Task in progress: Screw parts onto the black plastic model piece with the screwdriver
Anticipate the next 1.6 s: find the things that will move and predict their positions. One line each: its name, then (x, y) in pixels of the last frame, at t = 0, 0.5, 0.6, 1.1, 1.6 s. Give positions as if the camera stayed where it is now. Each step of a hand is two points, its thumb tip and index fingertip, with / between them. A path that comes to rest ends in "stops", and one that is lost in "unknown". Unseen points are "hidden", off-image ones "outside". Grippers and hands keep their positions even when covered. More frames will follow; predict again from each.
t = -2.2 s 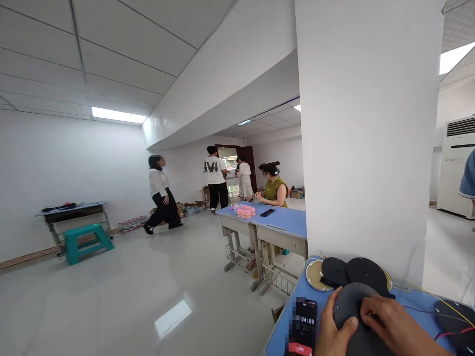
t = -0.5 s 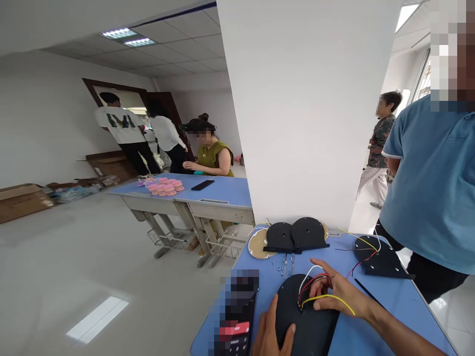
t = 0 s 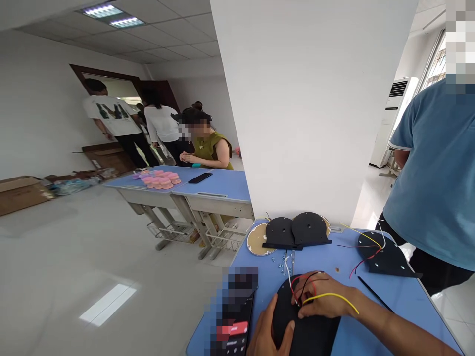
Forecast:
black plastic model piece with colored wires: (304, 321) (307, 324) (307, 325) (315, 328) (316, 328)
left hand: (282, 318)/(274, 296) (283, 321)/(277, 295) (282, 320)/(276, 294) (288, 316)/(288, 297) (293, 323)/(293, 299)
right hand: (297, 320)/(298, 315) (296, 311)/(297, 316) (295, 312)/(297, 318) (308, 316)/(307, 322) (308, 311)/(309, 317)

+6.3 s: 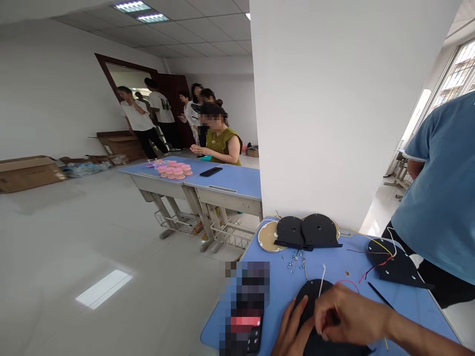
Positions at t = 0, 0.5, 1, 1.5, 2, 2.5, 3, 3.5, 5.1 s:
black plastic model piece with colored wires: hidden (319, 317) (322, 320) (322, 319) (322, 320) (321, 320) (322, 318) (320, 315) (331, 320)
right hand: (326, 332)/(315, 338) outside (326, 352)/outside (329, 352)/outside (329, 354)/outside outside (327, 350)/outside outside outside

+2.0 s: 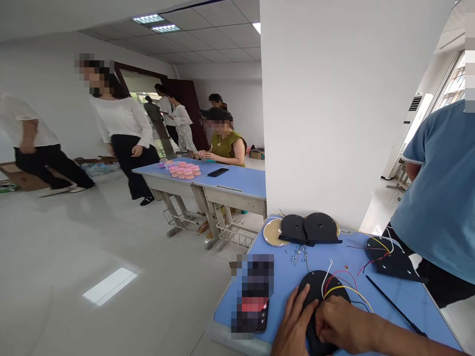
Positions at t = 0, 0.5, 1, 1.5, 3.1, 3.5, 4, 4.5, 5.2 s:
black plastic model piece with colored wires: (322, 309) (321, 308) (322, 307) (320, 305) (330, 309) (330, 309) (328, 308) (326, 316) (323, 327)
red and black screwdriver: hidden hidden hidden hidden (393, 346) (362, 331) (353, 325) (334, 341) hidden
left hand: outside/(319, 302) (309, 338)/(318, 315) (309, 349)/(317, 327) (308, 347)/(315, 329) (310, 341)/(322, 337) (308, 340)/(322, 337) (309, 341)/(322, 338) (313, 336)/(322, 333) (310, 306)/(315, 286)
right hand: (327, 336)/(319, 347) (327, 339)/(320, 344) (326, 333)/(323, 340) (332, 339)/(324, 340) (394, 335)/outside (368, 317)/(374, 329) (361, 313)/(366, 323) (324, 350)/(319, 324) (331, 316)/(329, 305)

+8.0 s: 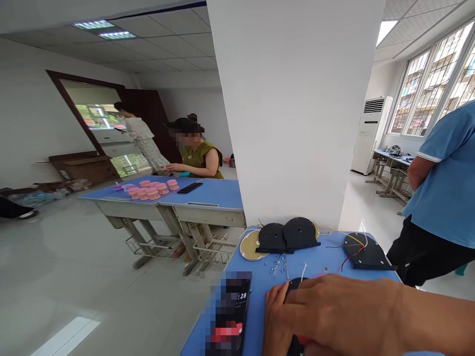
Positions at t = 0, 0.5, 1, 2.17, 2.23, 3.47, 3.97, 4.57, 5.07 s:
red and black screwdriver: hidden (306, 328) (322, 301) (401, 310) (401, 310) (393, 304) (395, 308) (368, 308) (353, 314)

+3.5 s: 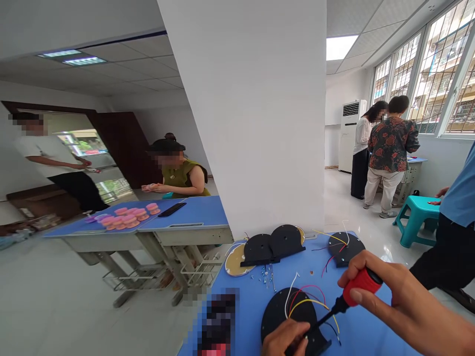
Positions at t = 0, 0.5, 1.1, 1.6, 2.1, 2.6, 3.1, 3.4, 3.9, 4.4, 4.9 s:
black plastic model piece with colored wires: (292, 319) (292, 319) (292, 319) (292, 319) (292, 319) (299, 328) stops
red and black screwdriver: (350, 297) (351, 300) (330, 305) (318, 313) (314, 330) (312, 311) (308, 306) (306, 305) (303, 304) (300, 303) (306, 308)
right hand: (347, 285)/(343, 292) (348, 297)/(342, 297) (329, 312)/(321, 311) (314, 327)/(307, 320) (315, 348)/(307, 330) (305, 321)/(309, 312) (305, 320)/(308, 316) (307, 319)/(309, 313) (304, 328)/(302, 317) (297, 308)/(302, 304) (300, 313)/(303, 309)

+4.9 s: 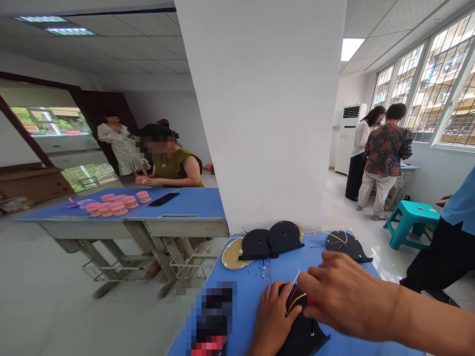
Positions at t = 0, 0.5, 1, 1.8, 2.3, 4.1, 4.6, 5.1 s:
black plastic model piece with colored wires: (300, 321) (299, 319) (300, 320) (293, 318) (294, 316) (286, 325) stops
red and black screwdriver: (312, 301) (311, 306) (311, 300) (311, 291) (314, 292) (295, 280) (288, 291) (265, 275)
left hand: (293, 305)/(292, 286) (293, 302)/(293, 287) (294, 303)/(295, 285) (298, 310)/(297, 286) (300, 316)/(293, 281) unknown
right hand: (306, 306)/(309, 302) (303, 316)/(306, 307) (302, 306)/(307, 302) (304, 296)/(309, 299) (311, 296)/(306, 295) (291, 279)/(288, 273) (288, 298)/(281, 297) (258, 282)/(255, 275)

